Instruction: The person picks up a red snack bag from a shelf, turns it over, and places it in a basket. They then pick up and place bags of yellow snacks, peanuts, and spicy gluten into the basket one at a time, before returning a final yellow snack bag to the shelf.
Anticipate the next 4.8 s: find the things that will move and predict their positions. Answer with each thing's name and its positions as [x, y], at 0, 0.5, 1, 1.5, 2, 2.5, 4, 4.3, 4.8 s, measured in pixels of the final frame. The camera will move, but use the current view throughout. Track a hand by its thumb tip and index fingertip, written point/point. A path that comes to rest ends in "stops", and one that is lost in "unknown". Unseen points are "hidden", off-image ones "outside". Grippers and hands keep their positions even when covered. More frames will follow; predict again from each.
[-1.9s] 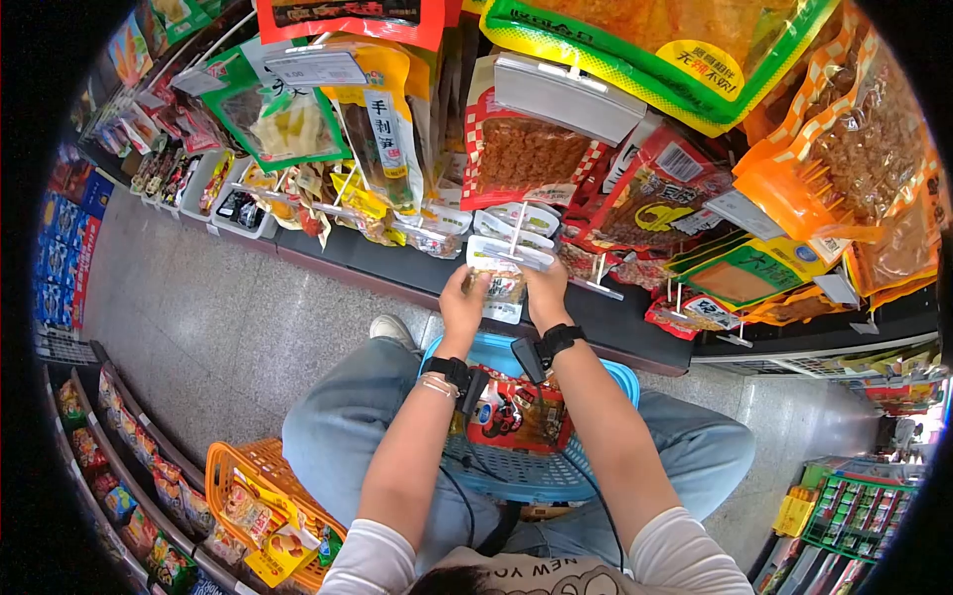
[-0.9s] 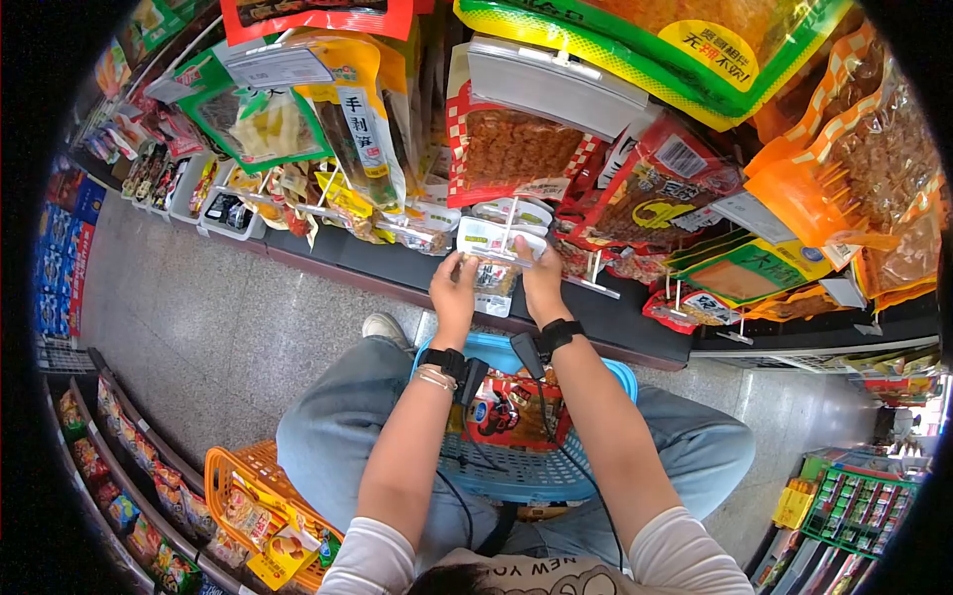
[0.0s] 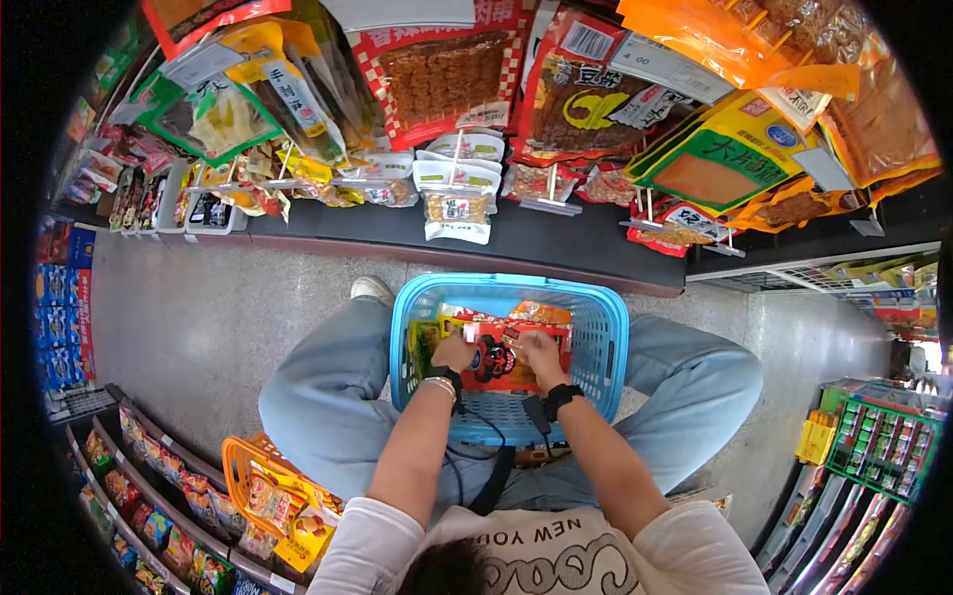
red bull-face snack bag: [503, 357] [519, 354] [530, 363] [571, 373] [586, 352] [567, 346] [567, 364] [534, 319] [478, 328]
left hand: [477, 346]/[461, 339] [493, 348]/[483, 352] [540, 352]/[541, 353] [557, 381]/[572, 370] [533, 412]/[530, 389] [520, 414]/[520, 397] [542, 416]/[531, 371] [594, 468]/[577, 381] [425, 378]/[431, 340]
right hand: [519, 336]/[518, 335] [532, 350]/[532, 347] [526, 379]/[537, 343] [551, 379]/[550, 356] [608, 407]/[600, 379] [590, 414]/[578, 393] [586, 437]/[593, 399] [548, 434]/[566, 390] [557, 399]/[579, 337]

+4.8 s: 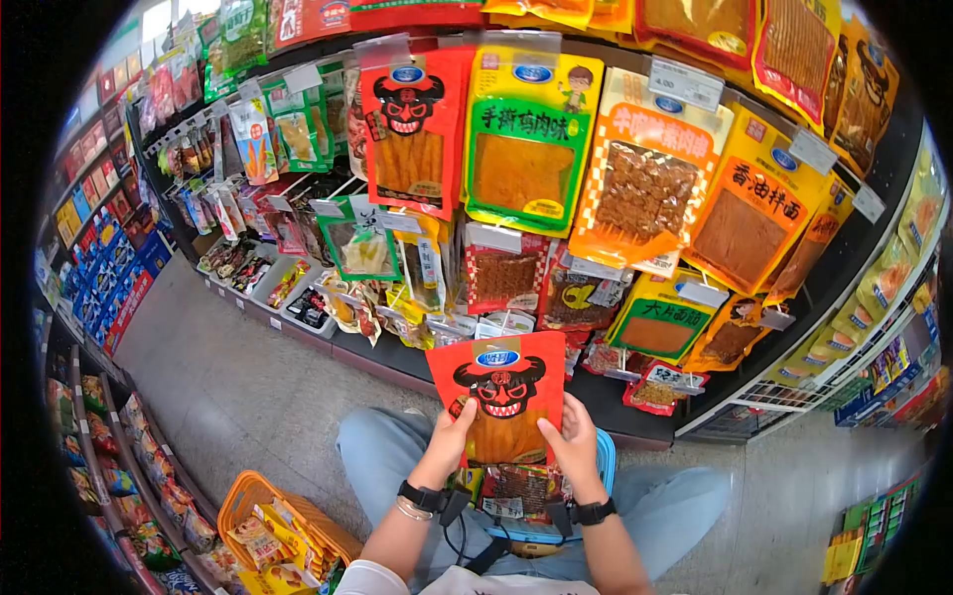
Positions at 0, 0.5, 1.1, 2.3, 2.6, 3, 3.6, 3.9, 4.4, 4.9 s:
red bull-face snack bag: [503, 402] [423, 255] [408, 181] [410, 136] [408, 133] [403, 180] stops
dark red spicy gluten bag: [521, 491] [521, 491] [521, 491] [521, 491] [521, 491] [521, 491] [521, 485] [524, 482] [524, 487] [534, 468]
left hand: [473, 402]/[479, 391] [373, 238]/[376, 226] [364, 145]/[366, 144] [371, 114]/[364, 116] [364, 152]/[342, 148] [440, 281]/[436, 276] [507, 465]/[505, 471] [508, 473]/[498, 467] [502, 479]/[484, 473] [530, 447]/[526, 448]
right hand: [540, 421]/[555, 395] [451, 262]/[453, 248] [414, 89]/[437, 82] [432, 69]/[451, 49] [437, 94]/[456, 68] [463, 283]/[467, 273] [529, 473]/[532, 471] [544, 474]/[543, 475] [553, 480]/[551, 482] [552, 471]/[557, 462]

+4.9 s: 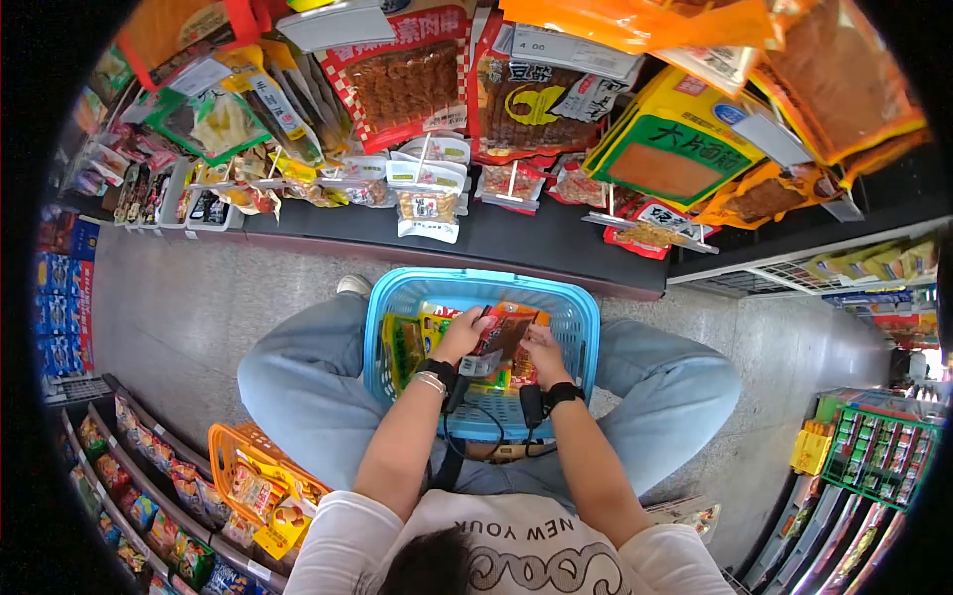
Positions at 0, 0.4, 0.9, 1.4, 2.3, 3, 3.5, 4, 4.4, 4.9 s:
dark red spicy gluten bag: [499, 341] [507, 336] [529, 341] [516, 359] [482, 362] [516, 390] [503, 385] [488, 376] [503, 346] [519, 228]
left hand: [489, 318]/[484, 317] [500, 330]/[499, 315] [444, 340]/[367, 286] [485, 407]/[484, 381] [455, 367]/[459, 347] [495, 398]/[495, 379] [488, 395]/[486, 376] [474, 379]/[474, 364] [491, 356]/[490, 337] [503, 217]/[504, 210]
right hand: [522, 339]/[526, 325] [516, 342]/[539, 308] [541, 387]/[545, 359] [533, 412]/[533, 384] [531, 393]/[557, 353] [547, 391]/[612, 342] [544, 383]/[575, 379] [523, 386]/[531, 373] [555, 343]/[567, 339] [569, 175]/[592, 174]

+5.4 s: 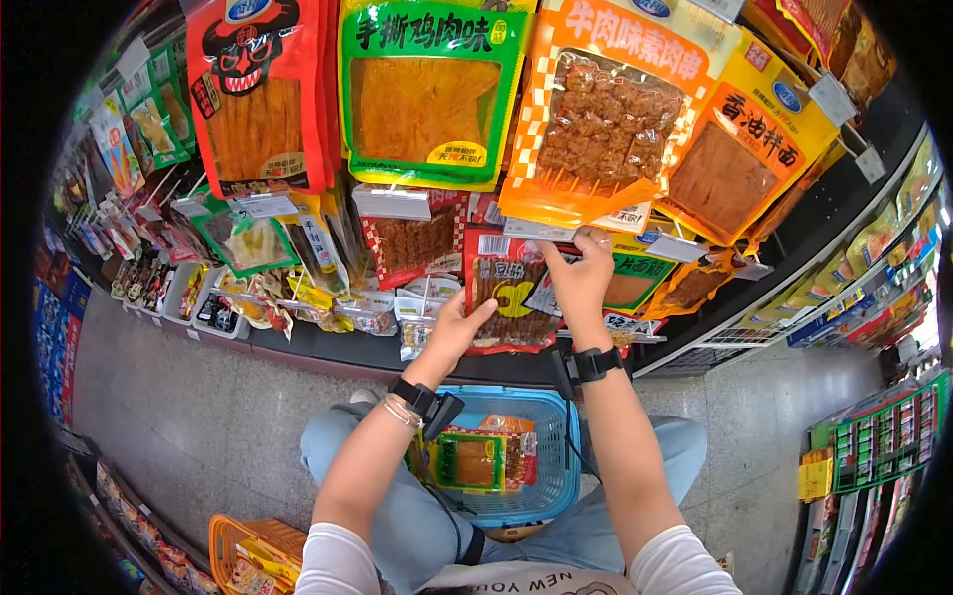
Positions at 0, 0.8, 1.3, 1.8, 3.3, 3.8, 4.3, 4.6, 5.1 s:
dark red spicy gluten bag: [515, 292] [507, 272] [509, 270] [514, 257] stops
yellow-green snack bag: [420, 458] [420, 458] [420, 458] [420, 458] [408, 442] [452, 455] [487, 443] [515, 427] [517, 422]
left hand: [494, 301]/[495, 290] [484, 289]/[481, 278] [484, 288]/[481, 275] [451, 315]/[442, 295] [422, 431]/[415, 431] [433, 430]/[433, 426] [442, 406]/[446, 402] [481, 448]/[477, 430] [488, 449]/[487, 438]
right hand: [543, 247]/[557, 238] [551, 226]/[561, 217] [558, 221]/[566, 211] [570, 270]/[591, 250] [489, 459]/[487, 460] [480, 470]/[478, 455] [502, 435]/[498, 432] [530, 425]/[520, 421] [519, 466]/[517, 447]

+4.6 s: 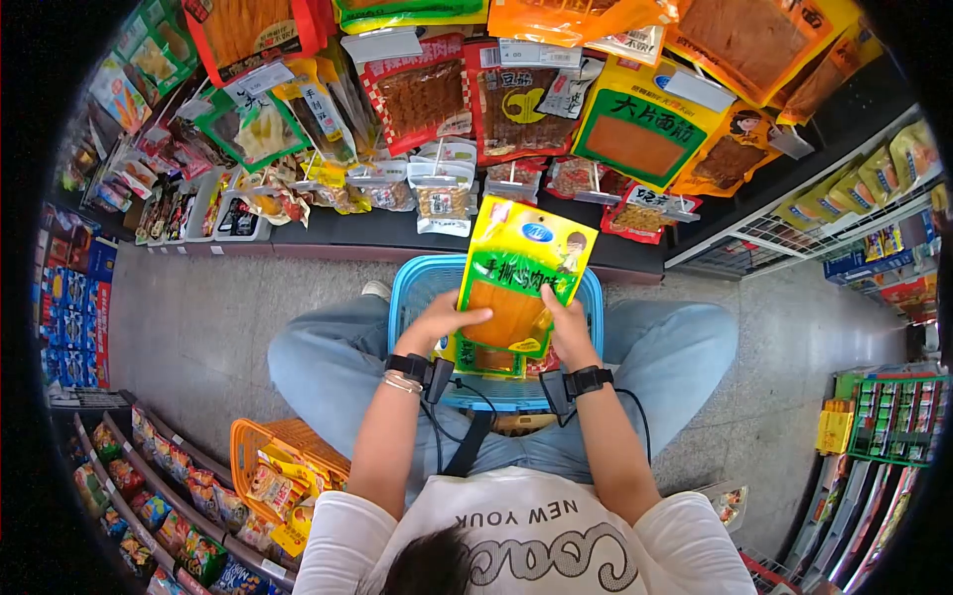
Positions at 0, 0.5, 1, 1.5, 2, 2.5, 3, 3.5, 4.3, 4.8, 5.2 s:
yellow-green snack bag: [521, 278] [518, 265] [533, 278] [474, 263] [508, 278] [579, 255] [480, 235] [402, 69] outside outside outside
left hand: [490, 313]/[488, 296] [496, 312]/[497, 301] [501, 325]/[504, 307] [498, 304]/[498, 285] [491, 310]/[498, 293] [519, 309]/[485, 254] [468, 273]/[464, 252] [387, 134]/[376, 110] outside unknown
right hand: [544, 290]/[535, 286] [529, 333]/[530, 314] [527, 337]/[534, 307] [478, 339]/[491, 303] [532, 332]/[532, 311] [559, 308]/[565, 293] [540, 293]/[562, 258] outside unknown

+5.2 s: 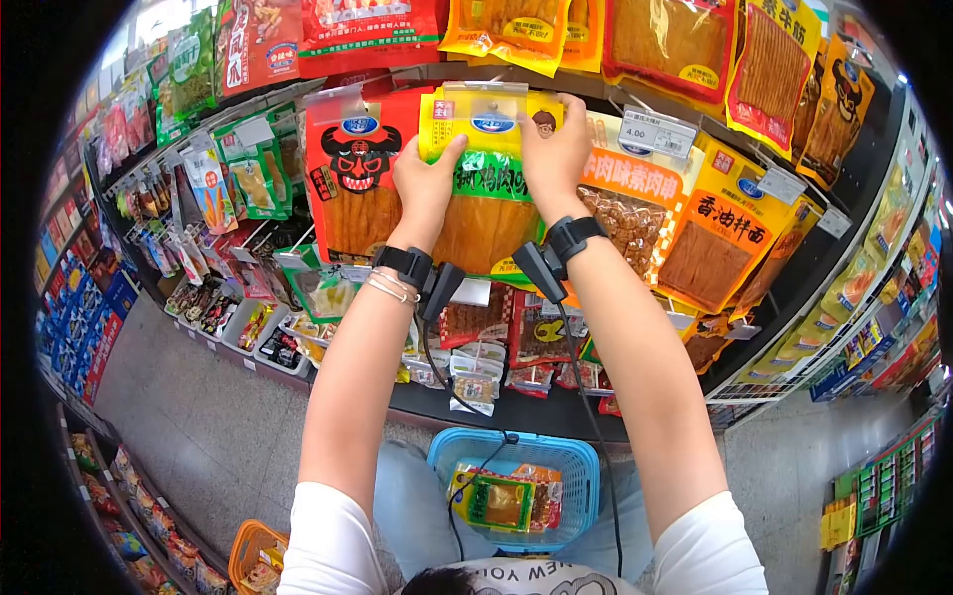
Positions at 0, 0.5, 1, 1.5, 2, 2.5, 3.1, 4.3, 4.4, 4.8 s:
yellow-green snack bag: [485, 181] [485, 184] [491, 179] [489, 272] stops
yellow-green snack bag: [494, 500] [494, 500] [494, 500] [494, 500] [494, 500] [497, 497] [494, 497] [501, 480] [506, 477] [497, 458]
left hand: [464, 140]/[447, 134] [476, 213]/[445, 159] [475, 223]/[475, 181] [459, 258]/[453, 230] [502, 442]/[500, 437] [483, 488]/[481, 488] [486, 500]/[484, 504] [497, 497]/[493, 480] [505, 493]/[501, 477] [485, 470]/[492, 458]
right hand: [523, 119]/[554, 99] [499, 204]/[524, 147] [499, 215]/[495, 176] [505, 269]/[500, 249] [522, 454]/[525, 447] [536, 491]/[535, 490] [528, 495]/[527, 498] [530, 474]/[522, 466] [536, 475]/[529, 466] [556, 487]/[545, 469]

